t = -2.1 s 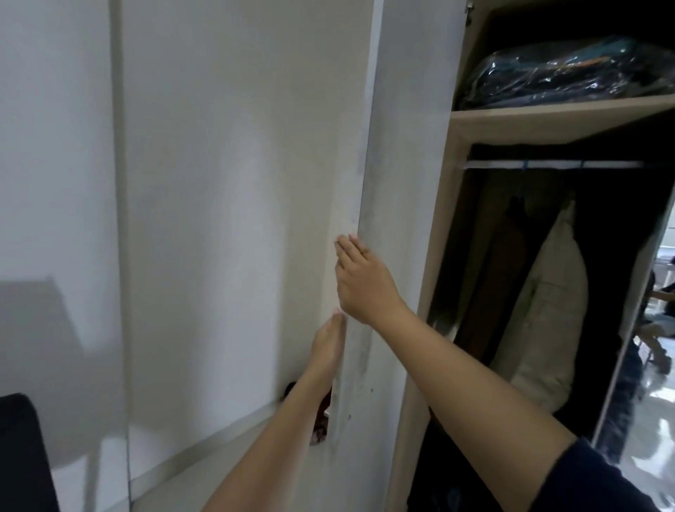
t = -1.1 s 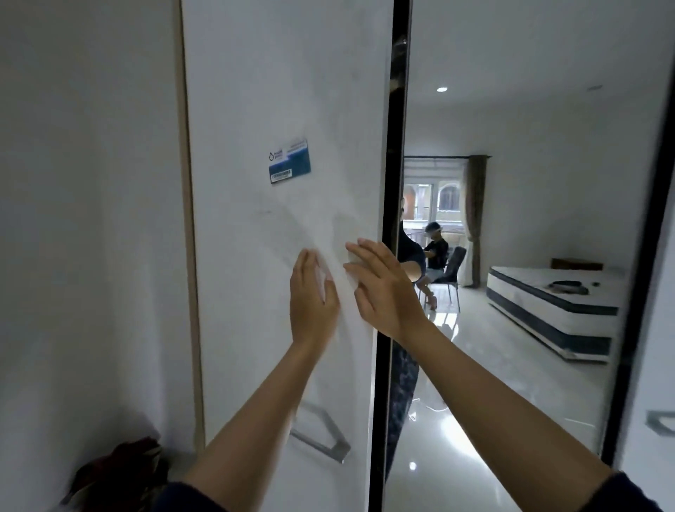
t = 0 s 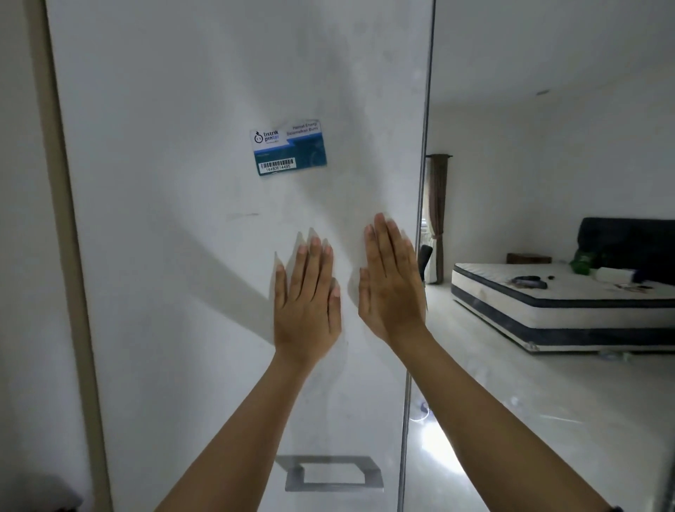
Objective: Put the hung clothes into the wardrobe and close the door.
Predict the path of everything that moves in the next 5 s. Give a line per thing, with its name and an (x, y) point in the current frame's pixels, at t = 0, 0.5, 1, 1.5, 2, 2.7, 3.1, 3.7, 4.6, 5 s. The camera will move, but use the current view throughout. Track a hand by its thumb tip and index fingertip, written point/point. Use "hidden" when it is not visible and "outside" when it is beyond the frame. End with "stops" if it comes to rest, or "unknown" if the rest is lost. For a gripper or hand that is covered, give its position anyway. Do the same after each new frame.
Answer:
white wardrobe door with blue sticker: (248, 296) (252, 297) (253, 321) (269, 463) stops
left hand: (330, 283)/(320, 246) (329, 285)/(320, 248) (329, 299)/(320, 252) (405, 356)/(387, 310) outside/(630, 427) outside outside outside unknown
right hand: (367, 265)/(373, 224) (365, 270)/(373, 228) (382, 293)/(371, 249) (468, 342)/(450, 300) outside outside outside outside unknown

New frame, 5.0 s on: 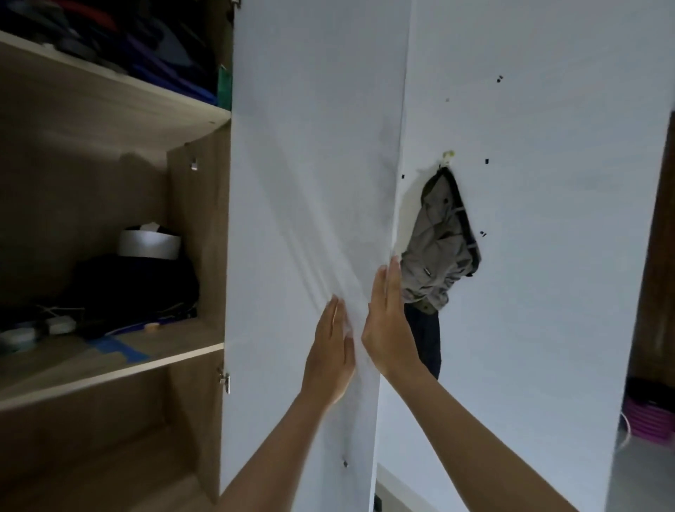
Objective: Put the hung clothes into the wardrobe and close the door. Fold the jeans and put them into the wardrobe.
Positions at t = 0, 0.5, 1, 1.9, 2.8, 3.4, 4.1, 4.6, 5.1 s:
plain white wardrobe door: (308, 253) (305, 256) (303, 266) (335, 323) hidden hidden hidden hidden hidden
left hand: (350, 328)/(337, 297) (347, 314)/(347, 286) (346, 314)/(345, 287) (127, 440)/(118, 393) unknown
right hand: (376, 308)/(387, 266) (379, 308)/(379, 274) (375, 307)/(378, 275) (208, 414)/(201, 372) unknown

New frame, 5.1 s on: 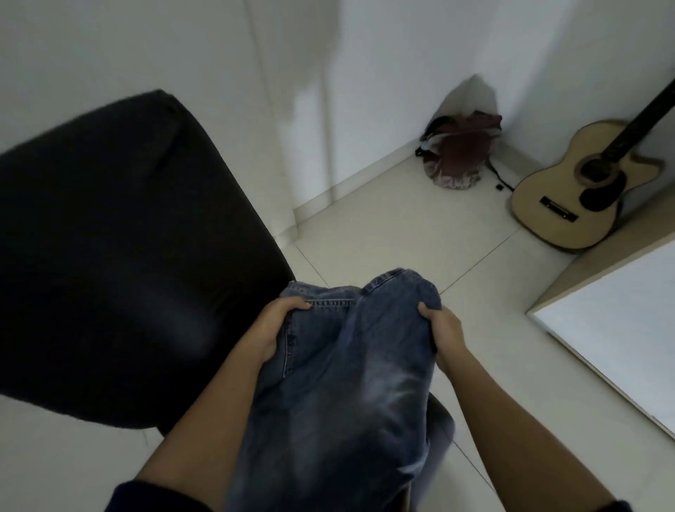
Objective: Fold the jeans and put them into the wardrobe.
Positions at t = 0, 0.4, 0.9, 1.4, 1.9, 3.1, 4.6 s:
blue jeans: (343, 391) (302, 463) hidden hidden hidden hidden hidden
left hand: (314, 307)/(318, 310) (255, 285)/(260, 283) unknown
right hand: (417, 307)/(414, 304) (433, 316)/(438, 322) unknown

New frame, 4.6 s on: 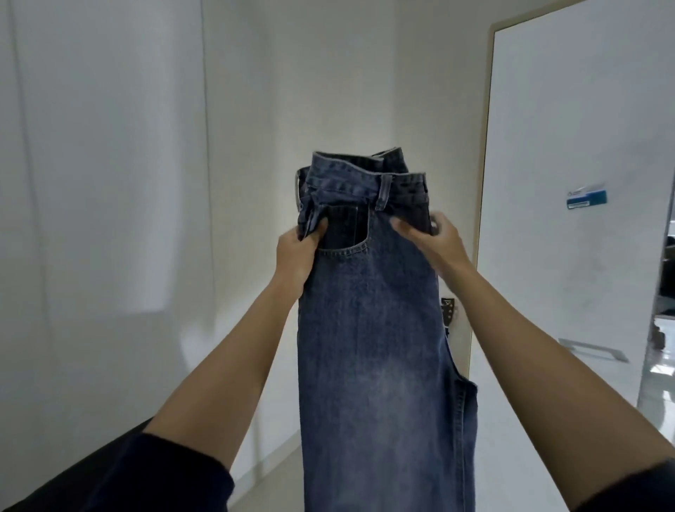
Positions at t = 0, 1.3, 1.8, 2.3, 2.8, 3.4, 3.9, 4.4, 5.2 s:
blue jeans: (374, 348) (307, 416) (292, 441) (299, 434) (294, 432) (283, 426) (299, 436) (298, 445) (323, 437)
left hand: (329, 219)/(331, 227) (263, 329)/(268, 334) (246, 337)/(246, 345) (268, 350)/(265, 360) (258, 318)/(251, 324) (234, 342)/(224, 341) (249, 336)/(252, 342) (276, 363)/(257, 336) (298, 371)/(292, 362)
right hand: (394, 220)/(406, 222) (346, 328)/(350, 342) (332, 345)/(330, 359) (337, 341)/(340, 350) (347, 329)/(352, 333) (325, 336)/(330, 330) (346, 332)/(357, 325) (343, 366)/(363, 331) (366, 371)/(371, 371)

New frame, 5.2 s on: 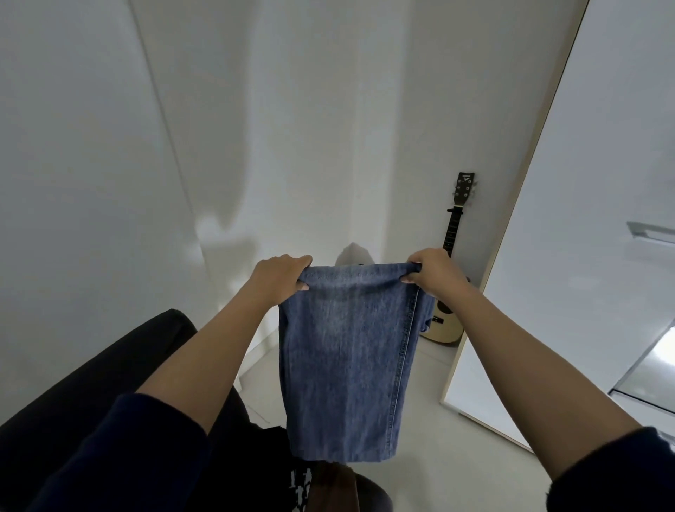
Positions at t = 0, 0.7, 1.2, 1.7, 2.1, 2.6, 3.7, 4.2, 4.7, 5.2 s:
blue jeans: (348, 359) (307, 397) outside outside (305, 500) outside (301, 511) (302, 509) (305, 503) (305, 499)
left hand: (308, 280)/(299, 268) (261, 352)/(261, 351) outside (238, 486)/(249, 484) (287, 429)/(294, 410) (307, 481)/(311, 456) (265, 507)/outside (267, 478)/(267, 499) (283, 461)/(285, 479) (280, 473)/(281, 478)
right hand: (402, 278)/(407, 277) (381, 389)/(375, 385) outside outside (359, 457)/(366, 440) (326, 490)/(337, 469) outside outside (341, 504)/outside outside

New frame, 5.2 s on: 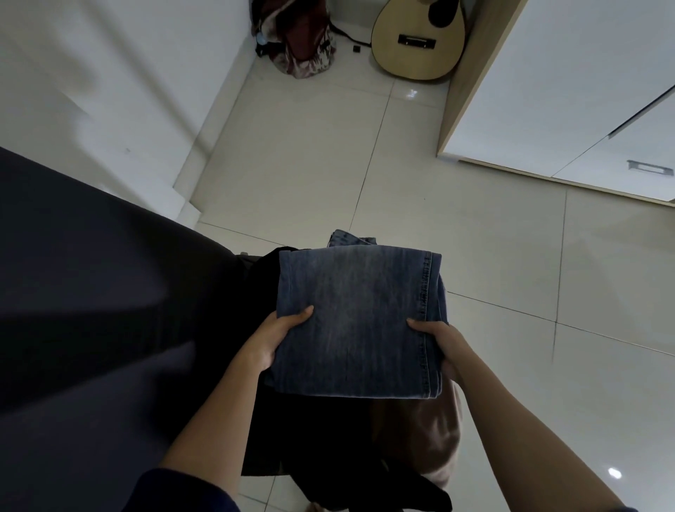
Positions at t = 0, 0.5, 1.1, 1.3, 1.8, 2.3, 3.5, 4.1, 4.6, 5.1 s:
blue jeans: (356, 320) (388, 364) hidden hidden hidden hidden outside outside outside outside
left hand: (314, 307)/(313, 307) (308, 340)/(306, 320) unknown
right hand: (405, 328)/(409, 325) (485, 371)/(494, 357) unknown

